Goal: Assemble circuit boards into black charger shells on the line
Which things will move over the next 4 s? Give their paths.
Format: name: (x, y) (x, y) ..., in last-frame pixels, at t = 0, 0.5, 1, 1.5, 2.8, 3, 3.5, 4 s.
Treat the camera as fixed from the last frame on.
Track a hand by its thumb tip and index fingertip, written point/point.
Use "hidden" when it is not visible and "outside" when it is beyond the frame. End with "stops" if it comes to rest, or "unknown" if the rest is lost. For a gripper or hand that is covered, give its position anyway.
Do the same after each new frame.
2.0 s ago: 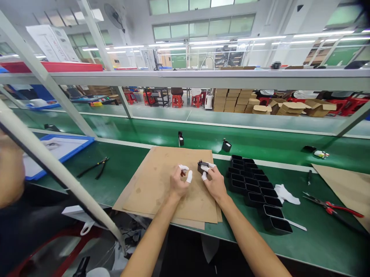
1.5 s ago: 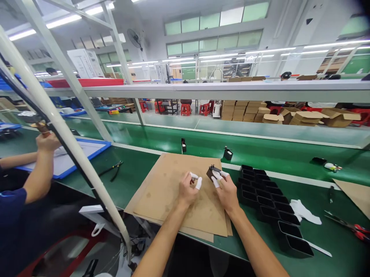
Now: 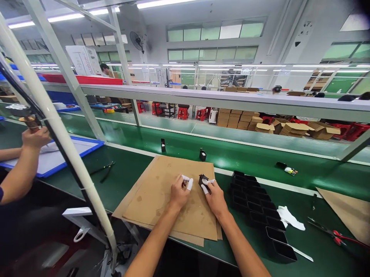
assembled black charger with plug cover: (203, 181) (206, 179) (202, 181) (214, 176) (205, 183) (205, 183) (205, 183) (207, 180)
right hand: (205, 187)/(201, 184) (208, 186)/(204, 180) (203, 188)/(200, 186) (220, 178)/(217, 176) (205, 188)/(205, 184) (205, 189)/(207, 181) (205, 188)/(206, 184) (208, 186)/(206, 181)

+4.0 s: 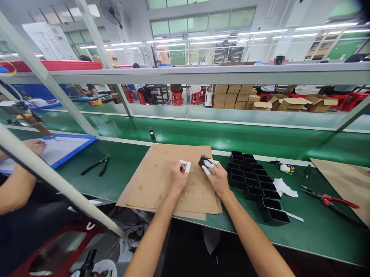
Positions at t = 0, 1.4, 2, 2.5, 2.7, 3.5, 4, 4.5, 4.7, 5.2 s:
right hand: (205, 168)/(203, 163) (198, 174)/(198, 166) (199, 174)/(199, 166) (199, 174)/(199, 166) (199, 174)/(199, 166) (199, 174)/(198, 166) (200, 174)/(198, 166) (205, 168)/(202, 163) (205, 168)/(202, 167) (203, 170)/(199, 164)

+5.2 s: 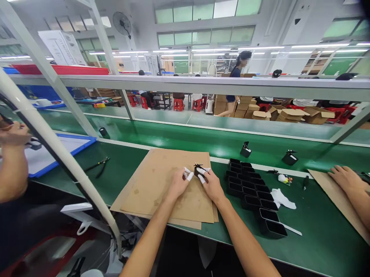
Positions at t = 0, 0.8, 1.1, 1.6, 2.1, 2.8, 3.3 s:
assembled black charger with plug cover: (198, 171) (198, 171) (197, 170) (196, 171) (194, 173) (210, 164) (211, 165)
right hand: (201, 176)/(197, 171) (201, 176)/(198, 171) (201, 176)/(198, 171) (201, 176)/(197, 171) (199, 177)/(197, 173) (212, 166)/(208, 164) (203, 171)/(204, 167)

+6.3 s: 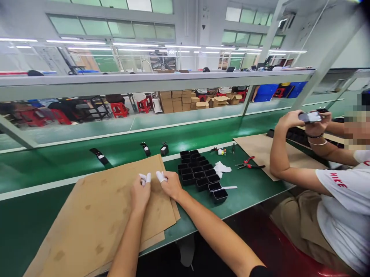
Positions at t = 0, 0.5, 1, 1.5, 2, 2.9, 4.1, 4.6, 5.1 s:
green circuit board with white paste and plug cover: (220, 152) (220, 152) (217, 151) (213, 225) (215, 238) (215, 251) outside outside hidden
black charger shell: (188, 179) (188, 179) (188, 179) (184, 184) (183, 205) outside outside outside outside
left hand: (150, 175)/(147, 182) (158, 176)/(155, 179) (160, 178)/(157, 181) (183, 188)/(186, 188) (191, 214)/(176, 198) outside/(165, 257) outside outside outside
right hand: (157, 172)/(165, 183) (213, 146)/(213, 145) (216, 146)/(218, 146) (214, 230)/(215, 214) (216, 238)/(216, 223) (222, 266)/(218, 231) outside outside/(197, 276) unknown

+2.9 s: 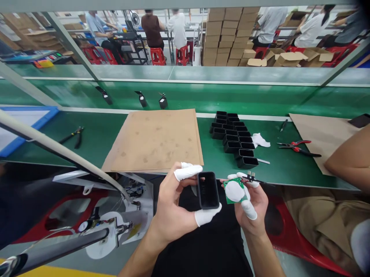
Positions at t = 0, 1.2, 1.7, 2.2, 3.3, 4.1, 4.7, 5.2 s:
green circuit board with white paste and plug cover: (235, 191) (201, 213) (218, 219) hidden (224, 210) (198, 216) (193, 215) (193, 214)
black charger shell: (208, 190) (192, 205) (189, 208) (179, 197) (190, 214) (190, 212) (187, 210) (187, 209)
left hand: (216, 210)/(202, 172) (182, 195)/(191, 188) (180, 194)/(190, 190) (171, 187)/(180, 185) (196, 209)/(177, 214) (190, 207)/(182, 214) (196, 212)/(183, 214) (199, 214)/(185, 215)
right hand: (241, 201)/(242, 180) (214, 247)/(210, 192) (238, 240)/(223, 195) unknown

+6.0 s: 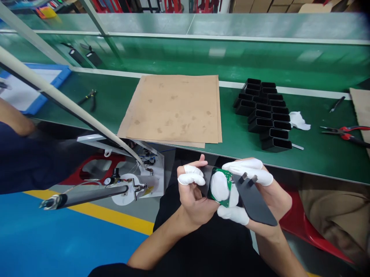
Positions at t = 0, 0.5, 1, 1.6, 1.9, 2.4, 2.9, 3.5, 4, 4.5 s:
green circuit board with white paste and plug cover: (223, 187) (220, 185) (220, 183) (219, 182) (217, 180) (216, 179) (209, 171) (217, 170) (218, 166) (221, 166)
black charger shell: (209, 182) (208, 180) (207, 179) (207, 178) (208, 178) (213, 180) (209, 184) (216, 177) (217, 173) (220, 173)
left hand: (225, 188)/(205, 186) (231, 192)/(204, 184) (228, 189)/(204, 183) (226, 186)/(204, 182) (221, 184)/(204, 183) (228, 186)/(207, 176) (216, 192)/(201, 165) (224, 199)/(208, 175) (223, 187)/(208, 168) (225, 186)/(211, 169)
right hand: (216, 208)/(233, 175) (215, 201)/(233, 173) (214, 199)/(234, 169) (214, 197)/(233, 170) (212, 197)/(230, 170) (207, 194)/(224, 164) (220, 201)/(226, 174) (225, 167)/(222, 160) (221, 164)/(220, 158) (225, 165)/(224, 158)

